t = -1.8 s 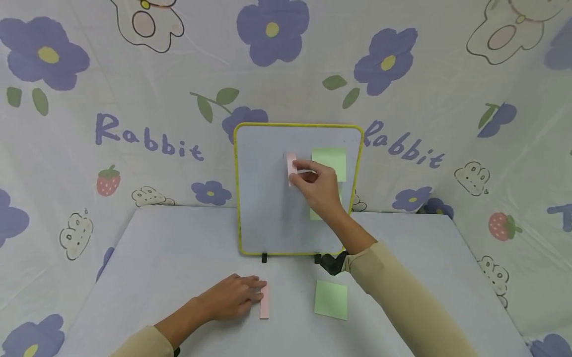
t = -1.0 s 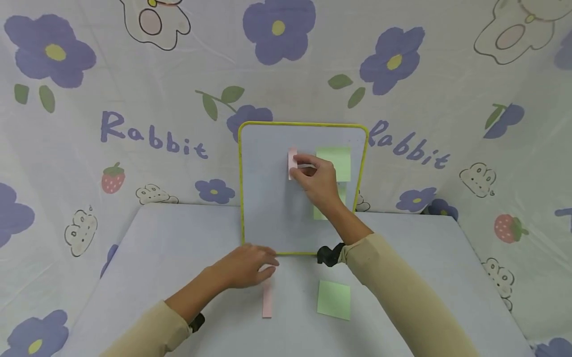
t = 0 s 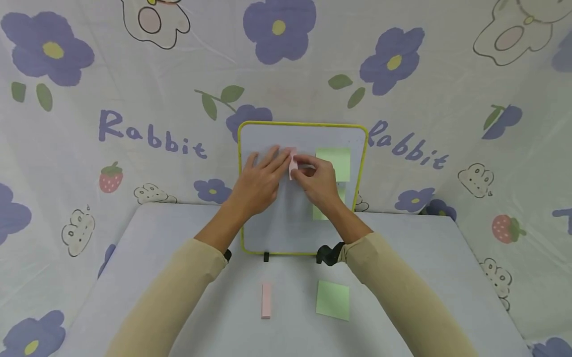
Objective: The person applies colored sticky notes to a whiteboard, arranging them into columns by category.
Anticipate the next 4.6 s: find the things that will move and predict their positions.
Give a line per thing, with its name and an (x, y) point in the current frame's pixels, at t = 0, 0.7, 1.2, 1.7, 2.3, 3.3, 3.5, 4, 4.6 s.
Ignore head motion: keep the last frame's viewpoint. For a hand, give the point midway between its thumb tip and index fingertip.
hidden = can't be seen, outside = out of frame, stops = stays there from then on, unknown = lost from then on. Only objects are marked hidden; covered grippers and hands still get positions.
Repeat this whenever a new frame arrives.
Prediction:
left hand: (290, 168) (289, 168) (289, 168) (291, 171) (290, 173) (291, 173) (291, 174) (289, 175) (282, 183)
right hand: (297, 166) (301, 164) (300, 166) (301, 172) (301, 176) (300, 167) (299, 167) (299, 169) (302, 178)

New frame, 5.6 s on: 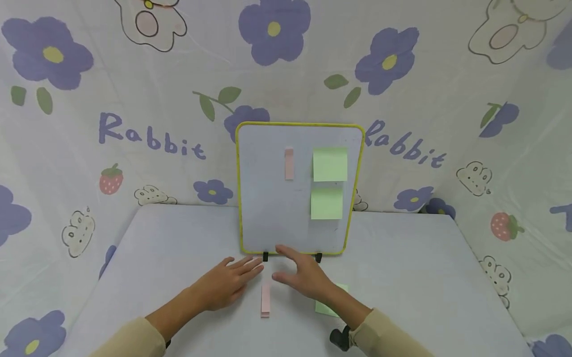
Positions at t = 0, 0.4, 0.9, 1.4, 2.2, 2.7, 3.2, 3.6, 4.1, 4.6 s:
narrow pink sticky note: (265, 298) (265, 298) (265, 298) (265, 298) (266, 296) (266, 296) (265, 298) (270, 283) (281, 239) (286, 209)
left hand: (262, 266) (262, 281) (262, 286) stops
right hand: (280, 253) (273, 278) (272, 284) (273, 285) (273, 280) (273, 282) (271, 283) (276, 267) (286, 230) (291, 204)

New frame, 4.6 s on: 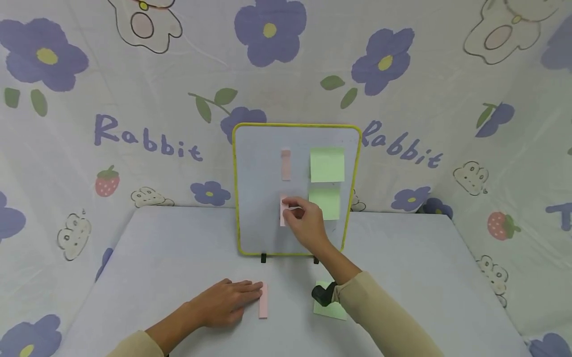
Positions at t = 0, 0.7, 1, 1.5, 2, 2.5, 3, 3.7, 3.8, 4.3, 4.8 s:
left hand: (261, 288) (263, 287) (268, 277) (280, 206) (283, 200) (283, 201) (284, 201) (286, 206) (286, 207) (286, 210) (286, 212)

